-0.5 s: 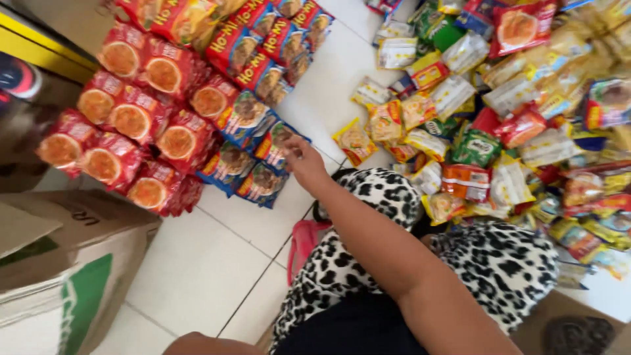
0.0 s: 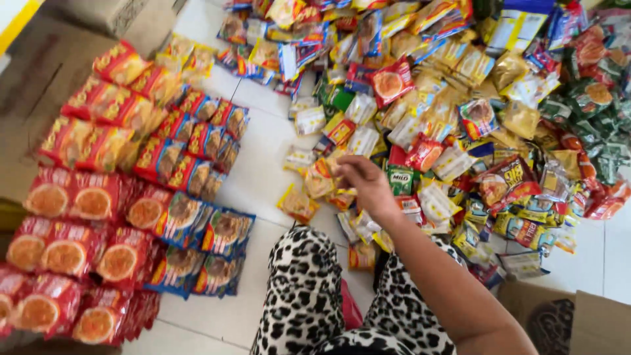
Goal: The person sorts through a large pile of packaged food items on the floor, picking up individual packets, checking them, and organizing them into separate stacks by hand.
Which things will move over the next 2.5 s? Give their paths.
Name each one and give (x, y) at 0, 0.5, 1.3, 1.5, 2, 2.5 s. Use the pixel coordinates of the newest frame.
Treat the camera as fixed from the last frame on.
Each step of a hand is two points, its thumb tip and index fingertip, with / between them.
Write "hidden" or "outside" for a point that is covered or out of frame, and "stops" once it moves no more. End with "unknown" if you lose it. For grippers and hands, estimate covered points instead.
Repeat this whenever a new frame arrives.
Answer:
red and blue Ho-Mi noodle packet: (360, 77) (360, 77) (360, 77) (363, 86) (357, 119) (359, 143)
red pancit canton noodle packet: (392, 82) (392, 82) (392, 82) (407, 84) (398, 110) (387, 121)
right hand: (344, 168)/(338, 163) (435, 162)/(433, 159) (387, 124)/(396, 114) (370, 89)/(376, 71) (367, 130)/(368, 116) (381, 159)/(385, 139)

